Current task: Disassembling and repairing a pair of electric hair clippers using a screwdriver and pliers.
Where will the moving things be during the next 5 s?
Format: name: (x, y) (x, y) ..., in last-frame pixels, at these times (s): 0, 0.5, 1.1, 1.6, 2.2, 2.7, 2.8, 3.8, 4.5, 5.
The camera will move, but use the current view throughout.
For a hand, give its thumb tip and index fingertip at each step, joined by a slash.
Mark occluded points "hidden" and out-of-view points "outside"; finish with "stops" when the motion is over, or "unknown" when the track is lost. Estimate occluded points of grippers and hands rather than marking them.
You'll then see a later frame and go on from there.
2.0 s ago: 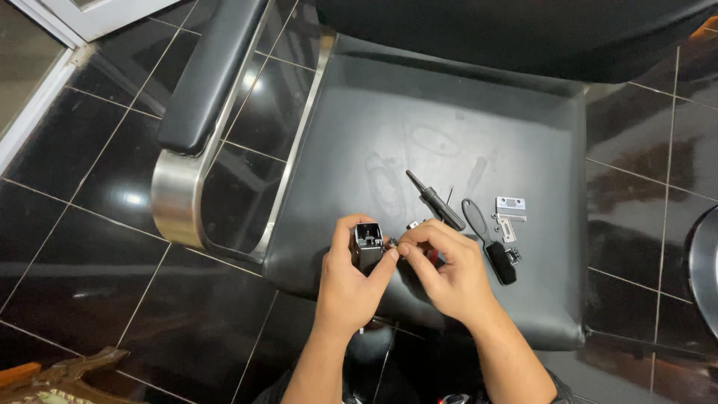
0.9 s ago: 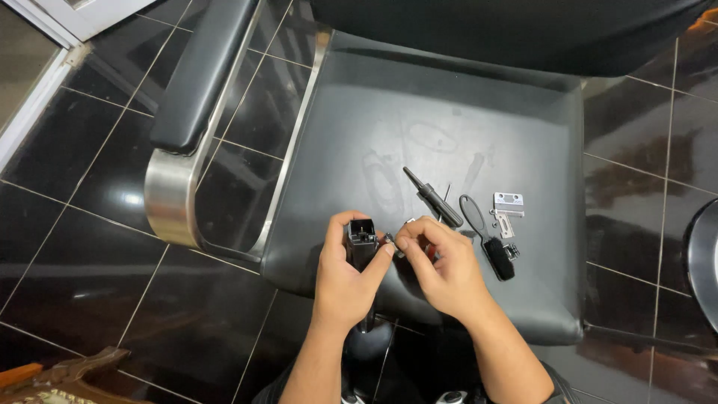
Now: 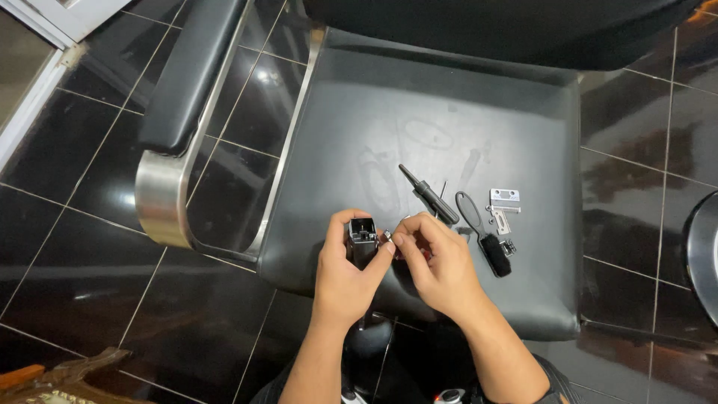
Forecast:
black hair clipper body: (362, 244) (356, 242) (355, 242) (357, 243) (353, 245) (352, 247) (351, 248) (346, 245) (332, 243) (339, 244)
left hand: (392, 243)/(369, 216) (385, 241)/(365, 216) (384, 241)/(363, 217) (388, 243)/(367, 218) (379, 242)/(363, 216) (383, 246)/(363, 217) (382, 246)/(362, 218) (380, 240)/(356, 217) (357, 233)/(335, 214) (366, 233)/(346, 218)
right hand: (401, 237)/(403, 236) (403, 234)/(397, 233) (405, 232)/(400, 238) (402, 239)/(401, 235) (392, 250)/(391, 233) (396, 253)/(405, 236) (397, 254)/(407, 237) (396, 251)/(405, 237) (381, 249)/(396, 232) (381, 249)/(392, 232)

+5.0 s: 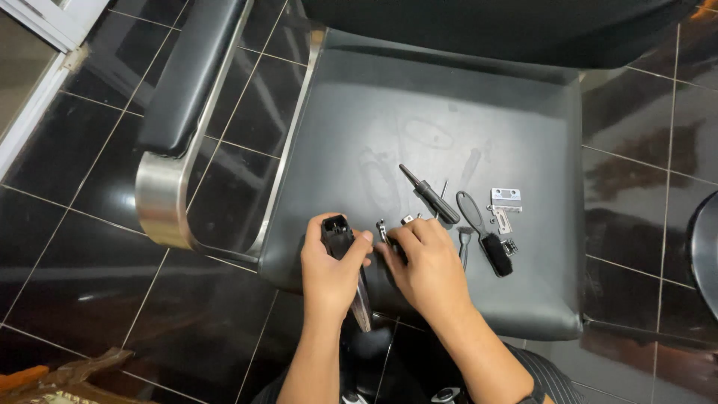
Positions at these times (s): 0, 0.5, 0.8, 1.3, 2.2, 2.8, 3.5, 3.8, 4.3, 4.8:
black hair clipper body: (340, 245) (351, 245) (349, 245) (347, 244) (365, 248) (387, 254) (397, 257) (401, 266) (405, 267) (375, 260)
black screwdriver: (430, 194) (430, 194) (430, 194) (430, 194) (430, 194) (424, 198) (490, 211) (481, 205) (438, 199) (467, 174)
small black cleaning brush: (464, 242) (464, 242) (464, 242) (464, 242) (464, 242) (464, 242) (464, 242) (464, 242) (464, 242) (452, 249)
left hand: (367, 233)/(347, 219) (382, 240)/(363, 217) (380, 239)/(360, 217) (377, 240)/(357, 217) (400, 249)/(377, 221) (392, 260)/(391, 222) (403, 279)/(406, 234) (407, 288)/(412, 242) (404, 284)/(411, 238) (371, 232)/(387, 220)
right hand: (382, 249)/(393, 232) (392, 239)/(396, 232) (388, 241)/(395, 232) (382, 245)/(393, 236) (430, 223)/(432, 217) (432, 230)/(443, 200) (539, 203)/(522, 202) (526, 206)/(515, 201) (453, 233)/(451, 217) (433, 261)/(455, 250)

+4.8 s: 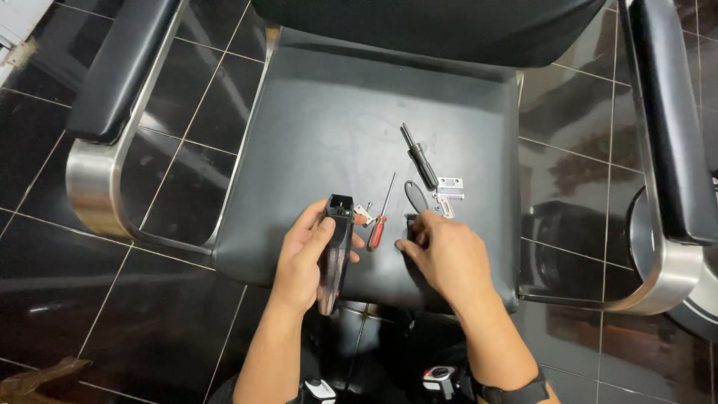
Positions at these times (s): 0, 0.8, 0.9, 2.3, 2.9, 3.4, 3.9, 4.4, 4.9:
black hair clipper body: (337, 245) (366, 251) (362, 249) (349, 236) stops
small black cleaning brush: (411, 231) (420, 228) (414, 235) (412, 224) (408, 229) (406, 232) (399, 239) (402, 244) (405, 244)
left hand: (330, 217)/(348, 206) (382, 278)/(382, 228) (379, 274)/(376, 224) (374, 254)/(361, 210) stops
right hand: (397, 245)/(419, 234) (430, 229)/(428, 225) (416, 239)/(419, 229) (410, 226)/(407, 220) (407, 227)/(406, 218) (406, 230)/(401, 224) (403, 231)/(395, 232) (401, 239)/(394, 240) (403, 235)/(397, 238)

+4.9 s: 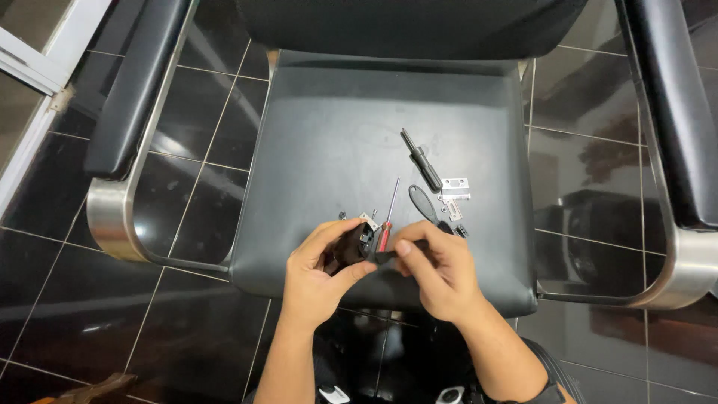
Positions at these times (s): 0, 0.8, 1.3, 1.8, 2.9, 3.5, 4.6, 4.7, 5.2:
black hair clipper body: (351, 247) (358, 263) (364, 257) (358, 255) (362, 252) (372, 277) (358, 258) (359, 257) (349, 254)
small black cleaning brush: (396, 255) (448, 236) (422, 257) (407, 257) (415, 258) (444, 244) (417, 243) (407, 252) (423, 233)
left hand: (375, 267)/(362, 222) (362, 292)/(362, 236) (379, 286)/(375, 231) (376, 279)/(370, 229) (369, 270)/(370, 227) (375, 307)/(382, 252) (385, 283)/(368, 241) (383, 281)/(367, 240) (374, 271)/(365, 231)
right hand: (400, 245)/(395, 247) (465, 218)/(456, 224) (446, 241)/(437, 242) (410, 247)/(409, 248) (420, 244)/(415, 250) (459, 221)/(450, 233) (433, 228)/(427, 233) (421, 237)/(416, 240) (436, 225)/(427, 222)

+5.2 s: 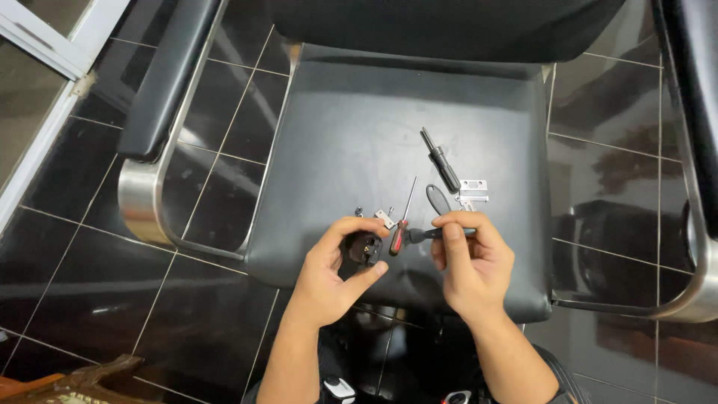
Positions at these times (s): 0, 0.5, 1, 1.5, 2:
black hair clipper body: (361, 251) (363, 264) (363, 266) (379, 260) (387, 270)
small black cleaning brush: (435, 233) (448, 226) (443, 228) (439, 232) (420, 256)
left hand: (385, 270)/(378, 229) (390, 289)/(380, 244) (391, 289)/(380, 246) (401, 289)/(395, 235) (404, 303)/(406, 249)
right hand: (449, 226)/(439, 223) (465, 230)/(458, 218) (461, 233)/(453, 219) (458, 236)/(450, 222) (427, 254)/(423, 250)

